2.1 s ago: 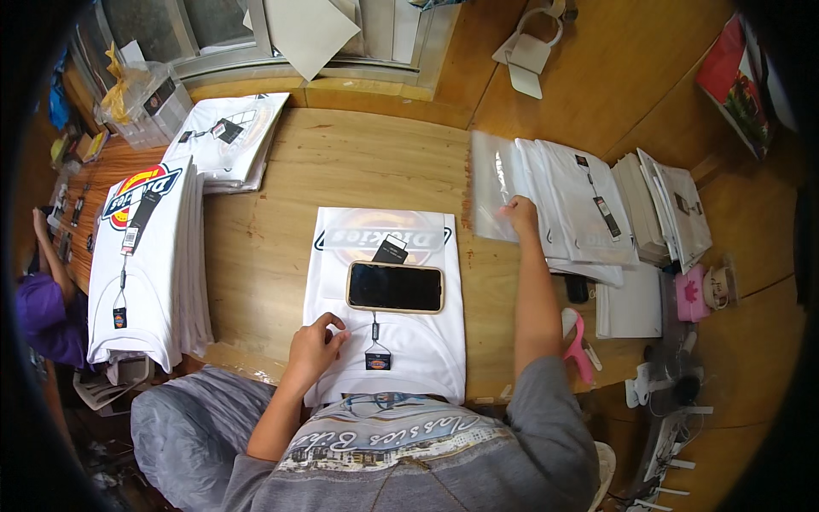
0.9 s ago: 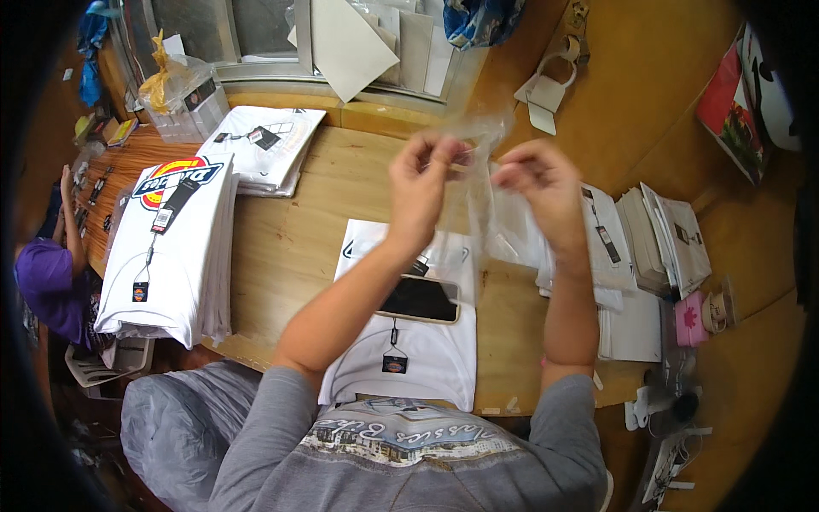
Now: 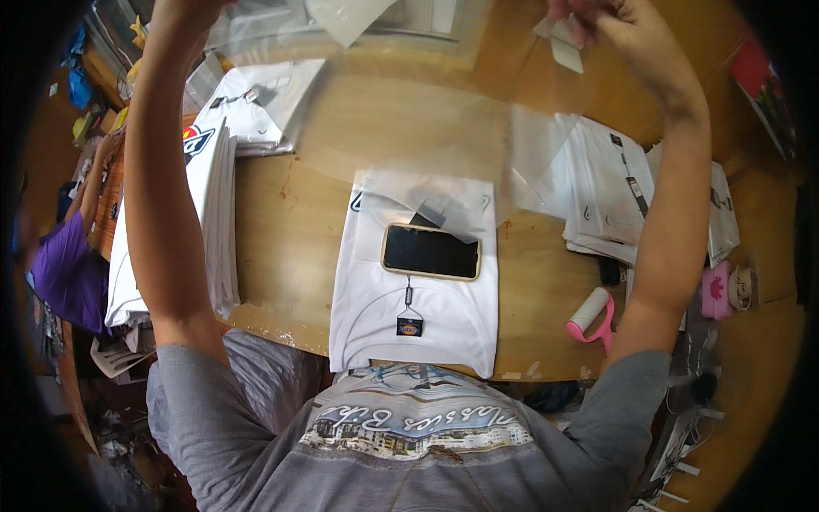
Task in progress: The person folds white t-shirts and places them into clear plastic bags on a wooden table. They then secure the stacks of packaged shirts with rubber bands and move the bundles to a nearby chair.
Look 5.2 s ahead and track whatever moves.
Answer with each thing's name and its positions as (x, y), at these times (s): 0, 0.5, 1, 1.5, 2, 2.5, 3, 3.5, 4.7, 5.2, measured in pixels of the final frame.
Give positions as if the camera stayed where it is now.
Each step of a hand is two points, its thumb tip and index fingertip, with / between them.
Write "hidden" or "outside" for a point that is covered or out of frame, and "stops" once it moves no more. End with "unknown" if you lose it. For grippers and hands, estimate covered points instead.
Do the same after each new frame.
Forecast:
clear plastic bag: (397, 109) (406, 117) (416, 118) (423, 118) (425, 136) (423, 151) (423, 156) (427, 156) (371, 248) (368, 267)
folded white t-shirt: (417, 271) (417, 271) (417, 271) (417, 271) (417, 271) (417, 271) (418, 270) (419, 269) (372, 234) (367, 261)
black smartphone in beige case: (431, 252) (431, 252) (431, 252) (431, 252) (431, 252) (420, 249) (553, 266) (555, 282) stops
right hand: (580, 18)/outside (560, 13)/outside (593, 43)/(595, 39) (498, 173)/(502, 166) (501, 209)/(504, 204) (439, 277)/(431, 232) (544, 287)/(567, 270) (499, 218)/(499, 216) (477, 319)/(473, 305) (445, 304)/(422, 295)

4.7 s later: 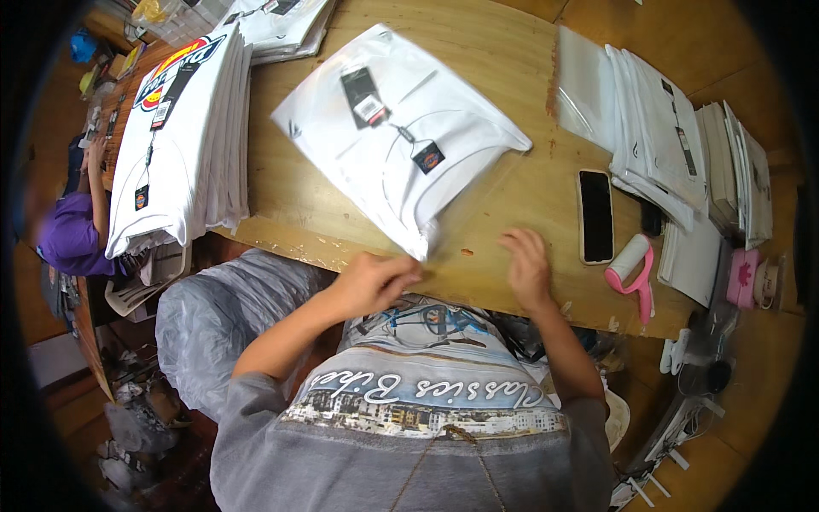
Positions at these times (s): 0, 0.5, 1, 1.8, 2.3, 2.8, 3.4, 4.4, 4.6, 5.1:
clear plastic bag: (399, 141) (393, 173) (410, 172) (484, 67) (459, 68) (443, 109) (448, 114) (441, 109) (445, 112) (461, 119)
folded white t-shirt: (399, 141) (391, 173) (406, 173) (478, 85) (459, 68) (452, 98) (458, 103) (455, 104) (455, 106) (459, 113)
left hand: (414, 281)/(416, 275) (386, 165)/(385, 132) (503, 145)/(507, 114) outside (347, 79)/(362, 80) (355, 168)/(351, 152) (367, 186)/(353, 168) (364, 196)/(356, 176) (360, 199)/(355, 180) (350, 211)/(361, 198)
right hand: (510, 247)/(508, 230) (476, 226)/(451, 213) (528, 229)/(512, 204) (681, 14)/outside (583, 141)/(574, 131) (366, 206)/(369, 192) (386, 229)/(395, 225) (416, 242)/(421, 240) (515, 299)/(519, 298) (596, 297)/(600, 283)

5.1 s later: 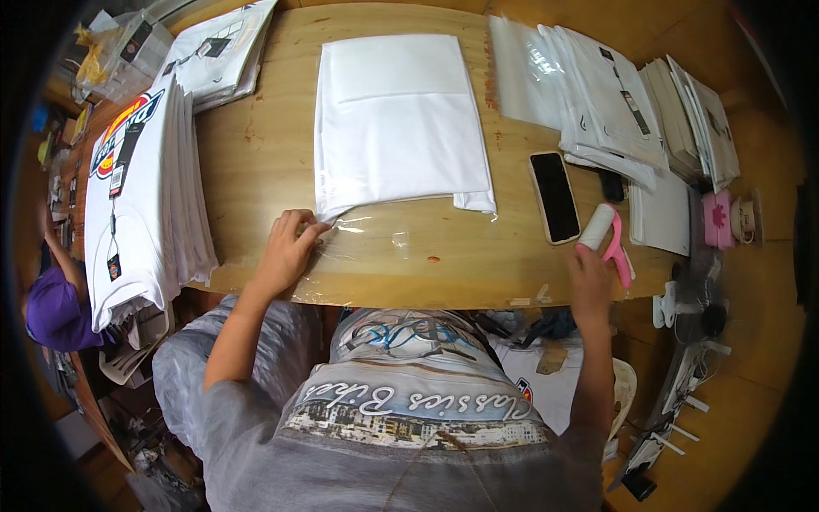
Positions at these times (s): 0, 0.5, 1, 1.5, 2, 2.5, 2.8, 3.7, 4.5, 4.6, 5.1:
clear plastic bag: (401, 132) (398, 124) (391, 118) (386, 120) (390, 117) (402, 113) (427, 177) (411, 193) (430, 193) (431, 192) hidden
folded white t-shirt: (401, 124) (398, 121) (391, 118) (386, 120) (390, 117) (402, 113) (427, 177) (411, 193) (430, 193) (431, 192) hidden
bagged white t-shirt: (614, 96) (614, 96) (614, 96) (614, 96) (614, 96) (614, 96) (614, 96) (614, 96) (619, 100) (624, 116) (431, 180)
left hand: (312, 242)/(321, 228) (322, 221)/(316, 219) (312, 175)/(309, 183) (290, 184)/(286, 175) (325, 206)/(325, 172) (237, 132)/(233, 128) (287, 75)/(270, 78) (415, 146)/(406, 117) (361, 171)/(370, 165) (354, 160)/(372, 163) (374, 176)/(363, 163)
right hand: (572, 274)/(573, 260) (497, 215)/(491, 208) (485, 151)/(488, 154) (496, 155)/(498, 147) (432, 198)/(452, 165) (536, 140)/(562, 121) (555, 83)/(576, 58) (463, 124)/(464, 102) (615, 141)/(606, 125) (605, 140)/(593, 121) (554, 151)/(550, 131)

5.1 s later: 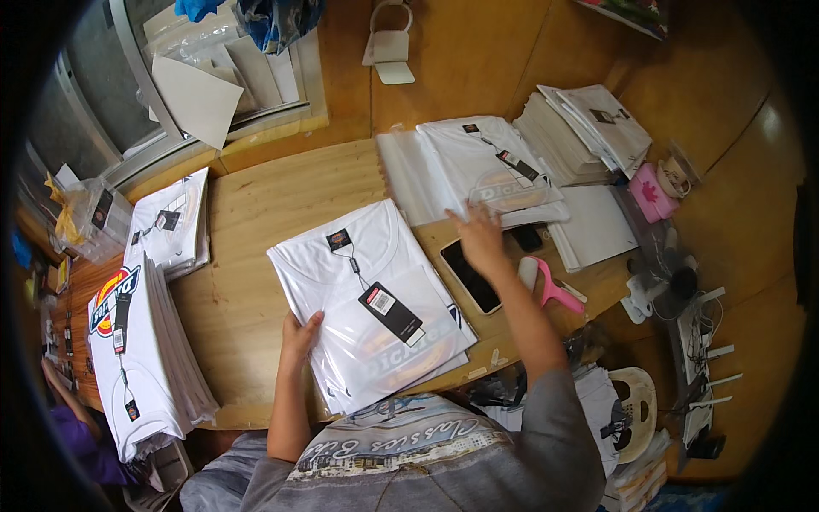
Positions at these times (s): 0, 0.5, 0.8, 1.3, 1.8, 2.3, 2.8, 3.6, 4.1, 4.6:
bagged white t-shirt: (486, 164) (458, 191) (371, 307) (375, 304) hidden hidden hidden hidden hidden hidden
bagged white t-shirt: hidden (513, 174) (513, 174) (504, 175) (378, 297) (372, 308) hidden hidden hidden hidden
bagged white t-shirt: hidden hidden hidden hidden (503, 177) (502, 128) (373, 298) (342, 285) (348, 298) (362, 323)
left hand: (321, 313)/(311, 304) (314, 305)/(307, 289) (316, 310)/(305, 301) (308, 302)/(289, 282) (304, 314)/(292, 298) (306, 306)/(294, 283) (307, 303)/(296, 292) (274, 340)/(256, 309) (277, 331)/(261, 303) (298, 305)/(286, 299)
right hand: (457, 236)/(449, 221) (444, 223)/(434, 205) (412, 276)/(397, 260) (501, 195)/(491, 179) (468, 241)/(458, 223) (532, 159)/(531, 140) (422, 259)/(444, 228) (422, 303)/(427, 265) (431, 284)/(433, 251) (392, 266)/(397, 256)

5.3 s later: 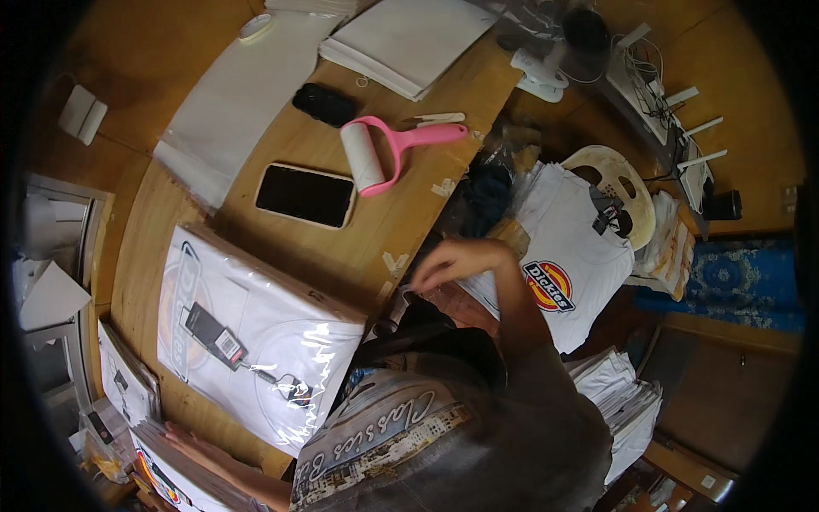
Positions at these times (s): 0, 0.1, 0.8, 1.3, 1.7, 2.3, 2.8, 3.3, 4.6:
blue fabric strip: hidden hidden (469, 252) (501, 273) (493, 291) (456, 312) (376, 417) (473, 271) (408, 335)
small white thread snips: (439, 118) (439, 118) (439, 118) (439, 118) (439, 118) (439, 118) (439, 118) (439, 118) (421, 89)
left hand: (172, 441)/(156, 440) (163, 437)/(140, 428) (321, 410)/(271, 386) (417, 361)/(419, 341) (486, 299)/(492, 297) (449, 369)/(444, 376) outside (438, 341)/(414, 307) (398, 357)/(404, 339)
right hand: (427, 283)/(413, 281) (489, 243)/(494, 240) (475, 229)/(478, 224) (508, 251)/(496, 247) (508, 249)/(495, 244) (483, 235)/(475, 214) (503, 193)/(496, 185) (513, 220)/(500, 219) (428, 86)/(424, 76)

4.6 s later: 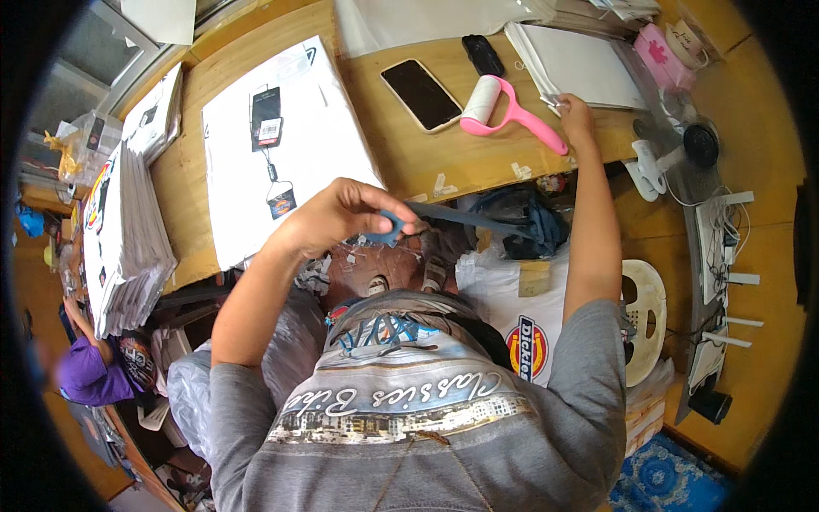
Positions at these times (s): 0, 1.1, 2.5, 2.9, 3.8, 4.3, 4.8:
blue fabric strip: (416, 218) (384, 288) (354, 198) (305, 234) (235, 175) (276, 86) (368, 61)
short blue fabric strip: hidden hidden hidden (475, 25) outside stops
small white thread snips: (553, 102) (404, 324) hidden hidden hidden hidden hidden
left hand: (392, 229)/(410, 218) (381, 305)/(415, 272) (314, 157)/(307, 117) (252, 214)/(241, 187) (188, 226)/(204, 238) (217, 124)/(223, 127) (226, 196)/(226, 210)
right hand: (559, 106)/(561, 98) (406, 297)/(393, 308) (400, 246)/(398, 251) outside (301, 110)/(307, 122) (339, 53)/(339, 58) (376, 100)/(370, 109)

